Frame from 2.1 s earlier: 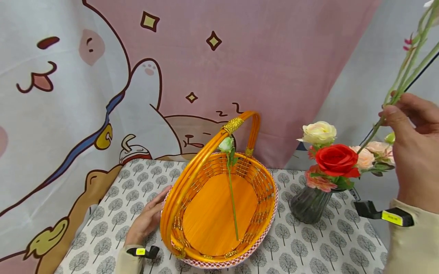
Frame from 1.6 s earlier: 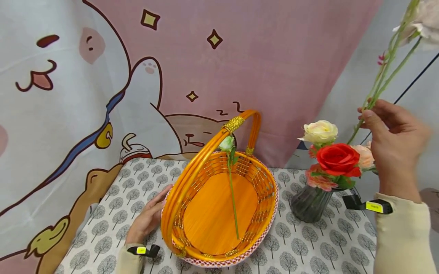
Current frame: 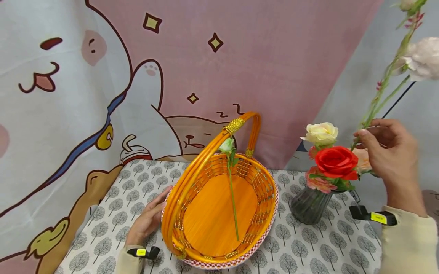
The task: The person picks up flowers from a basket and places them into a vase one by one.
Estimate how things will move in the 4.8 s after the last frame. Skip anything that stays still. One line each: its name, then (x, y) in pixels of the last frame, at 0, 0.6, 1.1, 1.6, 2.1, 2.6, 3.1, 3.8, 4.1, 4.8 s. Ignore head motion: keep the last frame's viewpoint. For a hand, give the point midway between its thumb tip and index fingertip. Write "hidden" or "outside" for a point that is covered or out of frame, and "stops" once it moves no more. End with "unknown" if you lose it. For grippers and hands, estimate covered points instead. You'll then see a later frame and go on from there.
pale pink flower stem with bud: (385, 81) (366, 105) (352, 114) (347, 125) (335, 127) stops
right hand: (369, 127) (356, 148) (353, 147) (348, 159) (355, 154) (366, 144) (342, 151) (292, 173) (276, 174) (249, 173)

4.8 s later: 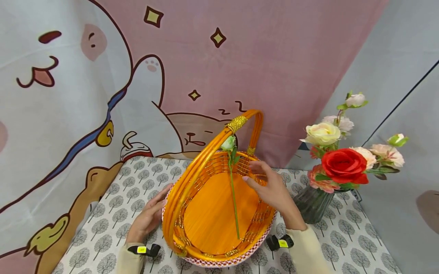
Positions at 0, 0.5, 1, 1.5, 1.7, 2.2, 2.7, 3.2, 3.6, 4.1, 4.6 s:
light green rose: (232, 180) (232, 180) (233, 181) (233, 181) (234, 180) (238, 175) (246, 166) (257, 159) (267, 154) (285, 140) (318, 151)
right hand: (250, 171) (240, 173) (240, 180) (239, 184) (239, 183) (240, 182) (245, 179) (253, 174) (259, 170) (283, 167) (328, 173)

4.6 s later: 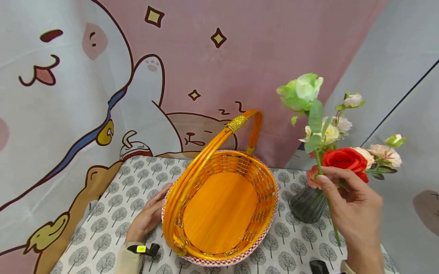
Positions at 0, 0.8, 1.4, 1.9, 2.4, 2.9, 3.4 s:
light green rose: (317, 151) (411, 117) (426, 109) (413, 115) (386, 126) (375, 136) hidden
right hand: (327, 173) (413, 136) (416, 124) (400, 137) (373, 151) (362, 165) unknown

